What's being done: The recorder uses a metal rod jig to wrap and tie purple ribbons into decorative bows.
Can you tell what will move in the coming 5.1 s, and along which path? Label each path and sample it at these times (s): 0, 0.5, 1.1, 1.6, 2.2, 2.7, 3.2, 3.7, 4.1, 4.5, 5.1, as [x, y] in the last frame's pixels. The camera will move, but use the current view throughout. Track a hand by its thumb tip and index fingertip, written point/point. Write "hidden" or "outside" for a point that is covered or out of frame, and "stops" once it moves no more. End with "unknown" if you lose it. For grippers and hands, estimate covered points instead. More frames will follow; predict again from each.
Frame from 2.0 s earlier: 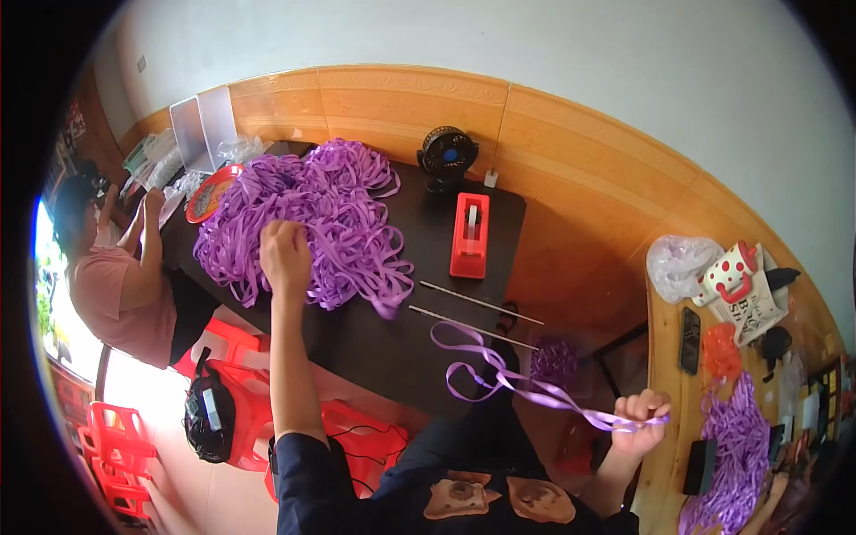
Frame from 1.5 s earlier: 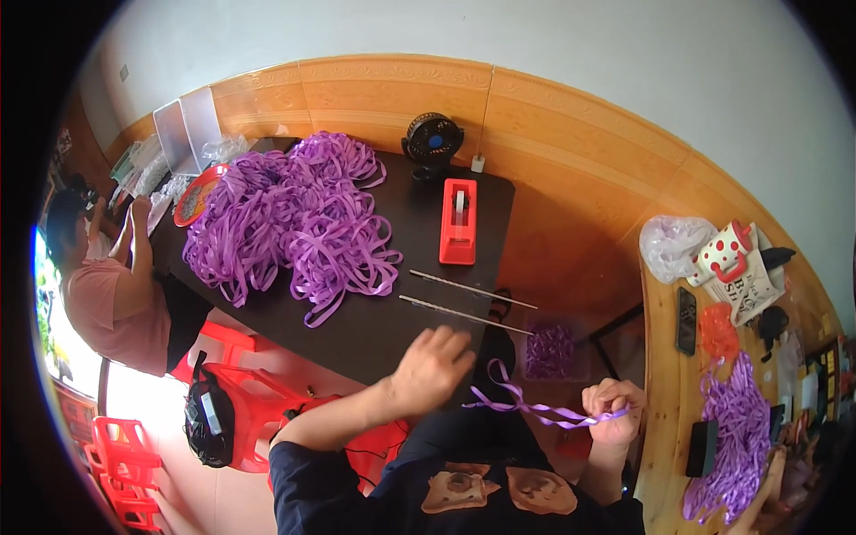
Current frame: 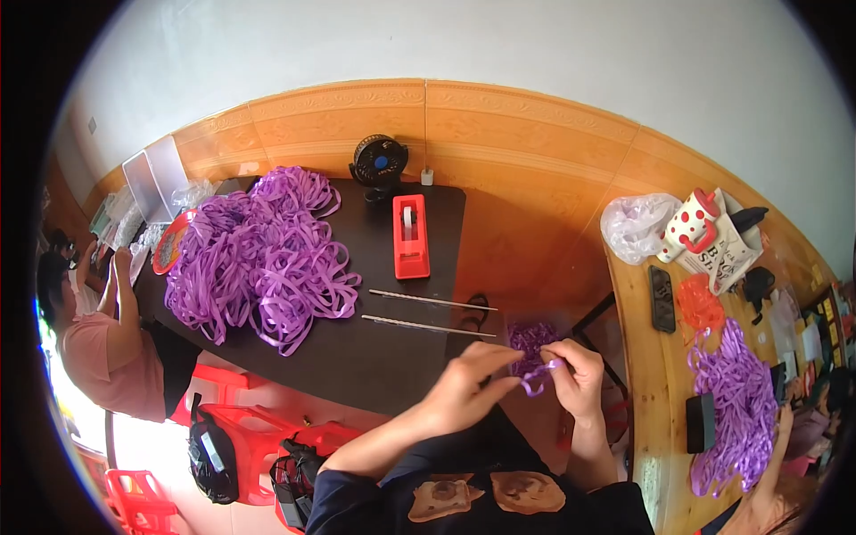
purple ribbon: [538, 376] [535, 377] [539, 370] [529, 379] [501, 355] [495, 348] [504, 357] [512, 363] [509, 381] stops
left hand: [513, 384]/[520, 356] [535, 382]/[542, 380] [524, 403]/[533, 396] [489, 411]/[502, 405] [498, 332]/[500, 292] [473, 324]/[478, 287] [494, 334]/[499, 298] [513, 369]/[528, 339] [510, 375]/[525, 356] [516, 359]/[521, 365] [520, 395]/[527, 389]
right hand: [550, 358]/[546, 353] [542, 360]/[545, 352] [547, 343]/[543, 344] [563, 339]/[561, 342] [503, 413]/[503, 406] [517, 409]/[514, 401] [515, 414]/[510, 405] [541, 373]/[545, 351] [521, 356]/[517, 347] [522, 343]/[521, 339] [517, 359]/[518, 357]

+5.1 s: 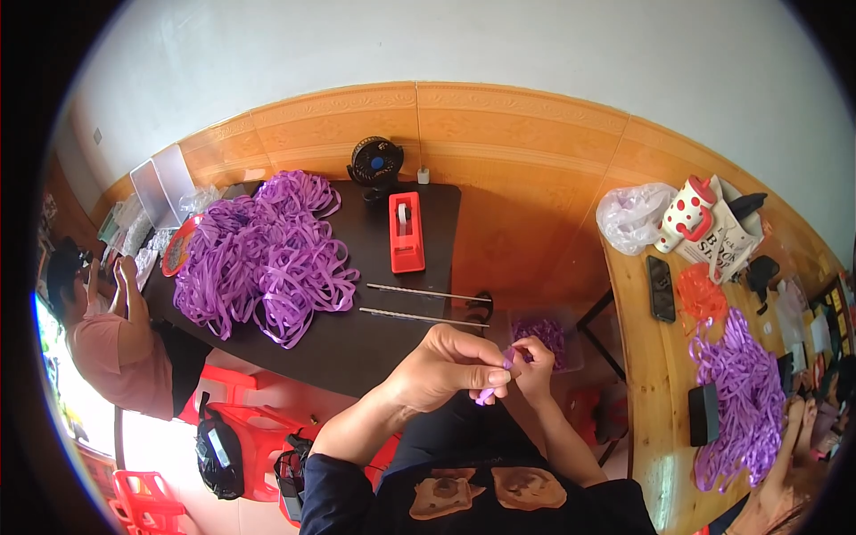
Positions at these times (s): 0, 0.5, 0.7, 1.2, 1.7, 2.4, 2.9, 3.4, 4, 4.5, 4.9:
purple ribbon: [500, 370] [500, 329] [494, 334] [494, 340] [497, 344] [519, 363] [500, 397] [497, 400] [502, 401] [492, 393] [502, 400]
left hand: [503, 378]/[511, 373] [488, 351]/[498, 277] [488, 342]/[485, 258] [492, 347]/[482, 254] [499, 350]/[500, 263] [514, 376]/[532, 353] [502, 383]/[517, 368] [499, 380]/[511, 385] [492, 393]/[499, 376] [499, 369]/[509, 381] [492, 386]/[498, 384]
right hand: [514, 351]/[515, 349] [498, 375]/[500, 373] [491, 398]/[490, 391] [496, 415]/[489, 403] [501, 417]/[490, 404] [541, 368]/[548, 335] [523, 381]/[519, 368] [520, 386]/[512, 376] [519, 385]/[512, 376] [518, 375]/[511, 369] [515, 381]/[509, 373]

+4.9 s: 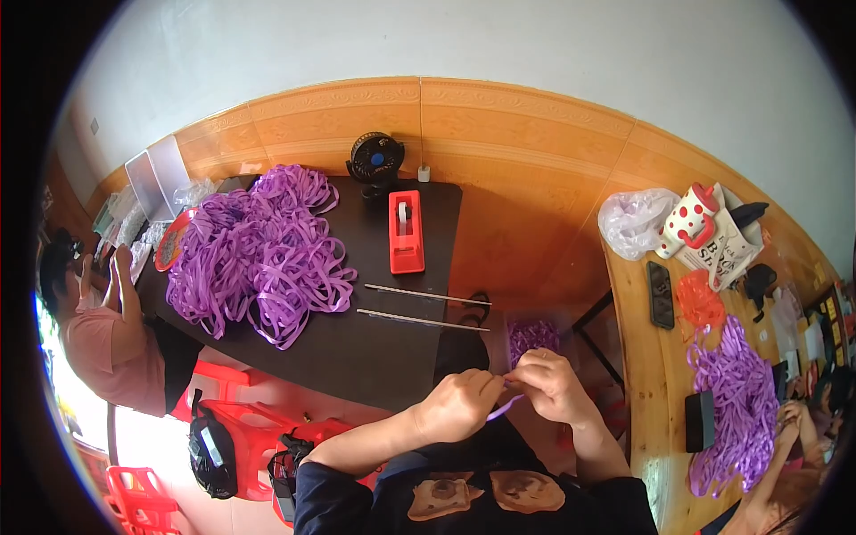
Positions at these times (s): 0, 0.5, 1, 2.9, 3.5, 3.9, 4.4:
purple ribbon: [503, 407] [503, 389] [498, 340] [466, 379] [468, 373] [467, 367] [469, 363]
left hand: [494, 392]/[499, 390] [499, 399]/[503, 402] [494, 362]/[497, 361] [461, 421]/[459, 411] [463, 406]/[464, 401] [464, 411]/[464, 405] [452, 405]/[463, 402]
right hand: [516, 388]/[511, 380] [528, 363]/[524, 358] [510, 307]/[504, 301] [454, 461]/[447, 458] [455, 460]/[449, 459] [492, 385]/[488, 375] [470, 389]/[465, 381]

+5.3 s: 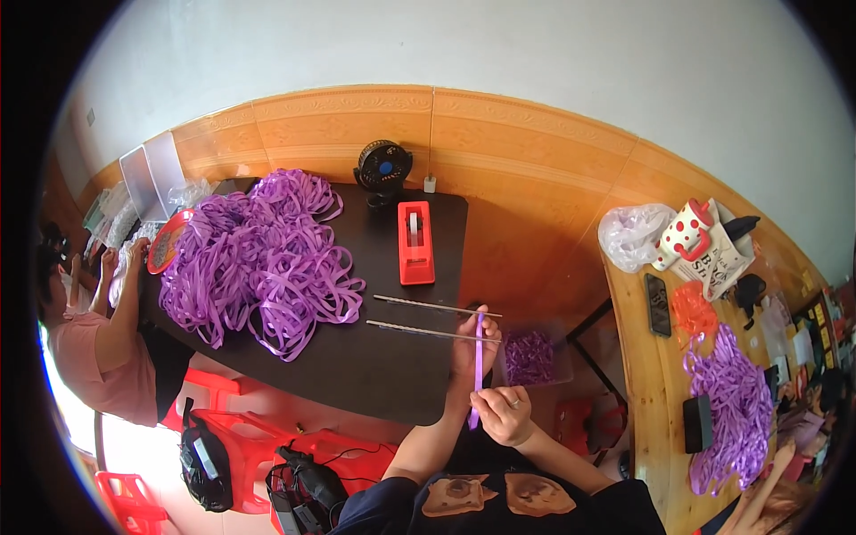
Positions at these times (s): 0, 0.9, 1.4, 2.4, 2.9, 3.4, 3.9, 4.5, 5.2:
purple ribbon: [479, 364] [487, 310] [478, 322] [478, 356] [476, 357] [477, 353] [479, 352] [480, 329] [475, 330]
left hand: [472, 317]/[486, 309] [469, 329]/[478, 325] [482, 322]/[482, 312] [475, 400]/[481, 399] [476, 408]/[480, 412] [474, 412]/[478, 419] [475, 402]/[477, 390] [480, 330]/[475, 316] [475, 344]/[478, 335]
right hand: [479, 404]/[475, 397] [497, 282]/[495, 282] [479, 313]/[474, 318] [475, 382]/[472, 384] [475, 381]/[474, 383] [479, 403]/[475, 394] [478, 377]/[475, 366] [478, 313]/[478, 316] [477, 356]/[473, 348]

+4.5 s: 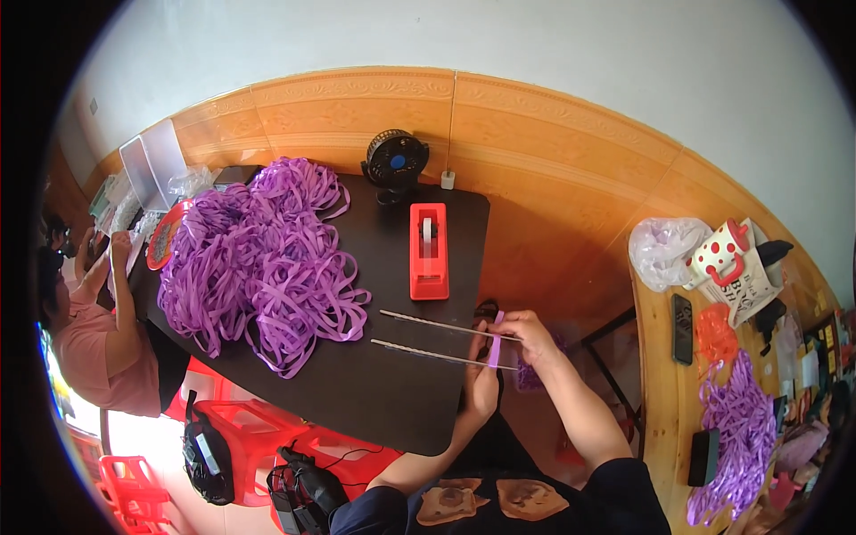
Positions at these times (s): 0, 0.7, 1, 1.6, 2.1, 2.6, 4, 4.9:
left hand: [495, 347]/[490, 331] [488, 361]/[492, 351] [498, 374]/[499, 364] [457, 350]/[496, 361] [462, 348]/[502, 360] [469, 350]/[508, 358] [464, 357]/[500, 362] [466, 357]/[505, 363]
right hand: [494, 328]/[494, 330] [490, 375]/[486, 366] [487, 376]/[481, 378] [523, 361]/[517, 360] [434, 254]/[434, 266] [434, 275]/[430, 282] [501, 350]/[501, 353] [490, 346]/[507, 345]

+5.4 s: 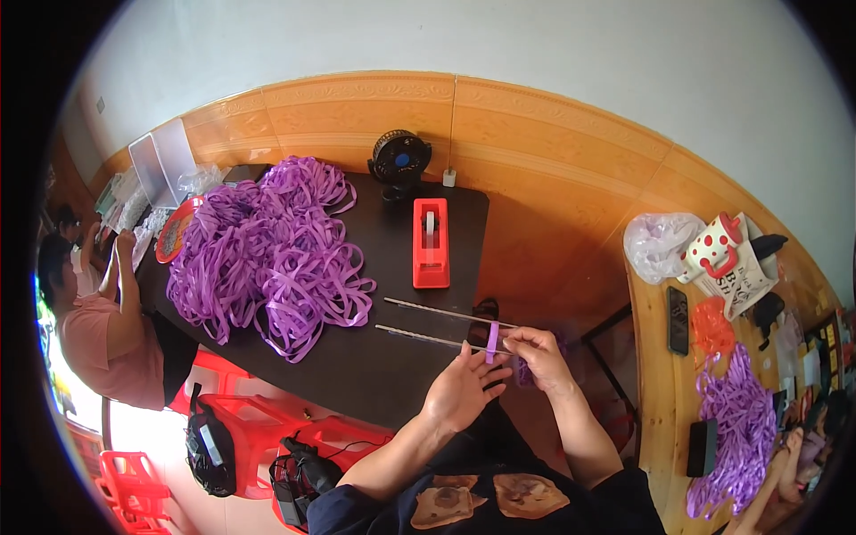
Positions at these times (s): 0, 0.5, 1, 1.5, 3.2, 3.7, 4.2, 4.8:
left hand: [464, 344]/[500, 350] [463, 347]/[500, 351] [462, 345]/[501, 350] [460, 344]/[501, 350] [446, 397]/[463, 392] [331, 312]/[329, 306] [322, 266]/[320, 263] [456, 333]/[457, 320]
right hand: [508, 342]/[504, 345] [487, 341]/[478, 341] [507, 334]/[499, 311] [529, 309]/[485, 306] [634, 378]/[650, 344] unknown

